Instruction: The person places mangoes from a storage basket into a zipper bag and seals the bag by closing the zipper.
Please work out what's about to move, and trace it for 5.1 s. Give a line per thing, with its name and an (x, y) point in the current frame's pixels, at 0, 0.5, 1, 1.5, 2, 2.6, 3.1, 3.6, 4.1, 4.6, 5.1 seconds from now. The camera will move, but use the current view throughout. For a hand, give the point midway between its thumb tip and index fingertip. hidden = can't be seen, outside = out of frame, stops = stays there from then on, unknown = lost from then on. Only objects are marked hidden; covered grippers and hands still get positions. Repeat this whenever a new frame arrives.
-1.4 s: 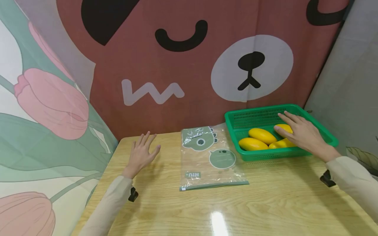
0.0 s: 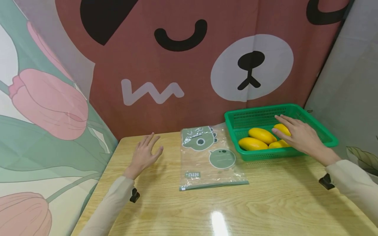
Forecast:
left hand: (162, 142) (163, 142) (164, 141) (166, 142) (167, 143) (169, 144) (171, 144) (174, 146) (178, 148) (182, 150) (184, 152)
right hand: (277, 124) (277, 125) (275, 126) (273, 128) (272, 130) (271, 132) (270, 133) (268, 134) stops

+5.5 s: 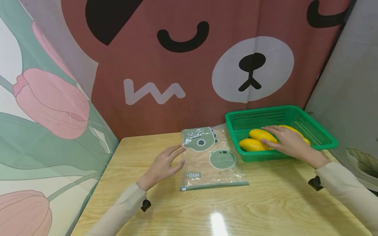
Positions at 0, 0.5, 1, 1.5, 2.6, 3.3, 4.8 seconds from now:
left hand: (186, 155) (188, 160) (191, 164) (191, 169) (194, 182) (193, 190) (194, 186)
right hand: (265, 135) (263, 135) (262, 136) (263, 137) (260, 140) (260, 141) (258, 144)

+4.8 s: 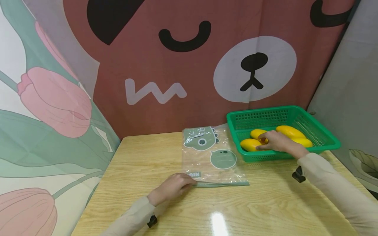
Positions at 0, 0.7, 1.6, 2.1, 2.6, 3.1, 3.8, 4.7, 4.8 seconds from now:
left hand: (195, 186) (195, 185) (195, 173) (195, 171) (195, 172) (195, 168) (197, 169) stops

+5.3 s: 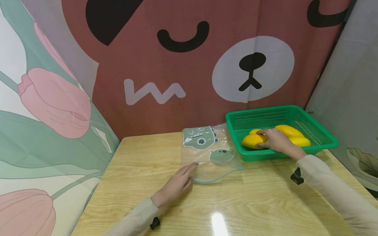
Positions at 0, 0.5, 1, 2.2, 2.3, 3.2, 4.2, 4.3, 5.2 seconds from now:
yellow mango: (256, 142) (256, 141) (257, 139) (256, 132) (256, 131) (257, 132) (256, 131) (256, 132) (253, 135)
right hand: (258, 140) (258, 139) (259, 138) (259, 132) (259, 132) (261, 131) (261, 131) (261, 131) (259, 134)

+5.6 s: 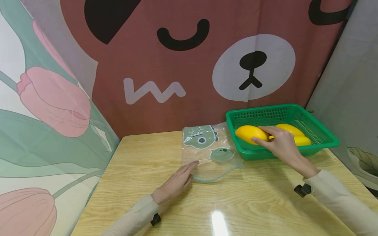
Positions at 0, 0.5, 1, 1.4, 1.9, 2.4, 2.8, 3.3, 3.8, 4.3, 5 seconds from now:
yellow mango: (252, 135) (250, 136) (248, 138) (245, 139) (243, 142) (242, 143) (240, 146) (237, 150) (235, 153) (232, 156) (228, 161)
right hand: (258, 134) (256, 136) (254, 137) (252, 139) (250, 141) (249, 143) (247, 145) (244, 149) (242, 151) (239, 155) (234, 158)

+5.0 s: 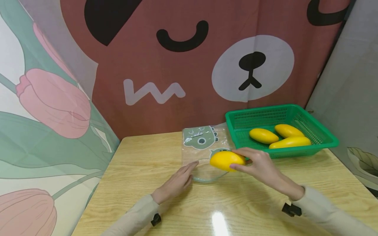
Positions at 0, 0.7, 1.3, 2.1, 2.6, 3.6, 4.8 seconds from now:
yellow mango: (228, 161) (225, 164) (222, 168) (219, 169) (219, 171) (218, 175) (217, 178)
right hand: (234, 159) (229, 163) (226, 165) (223, 167) (222, 169) (220, 174) (222, 180)

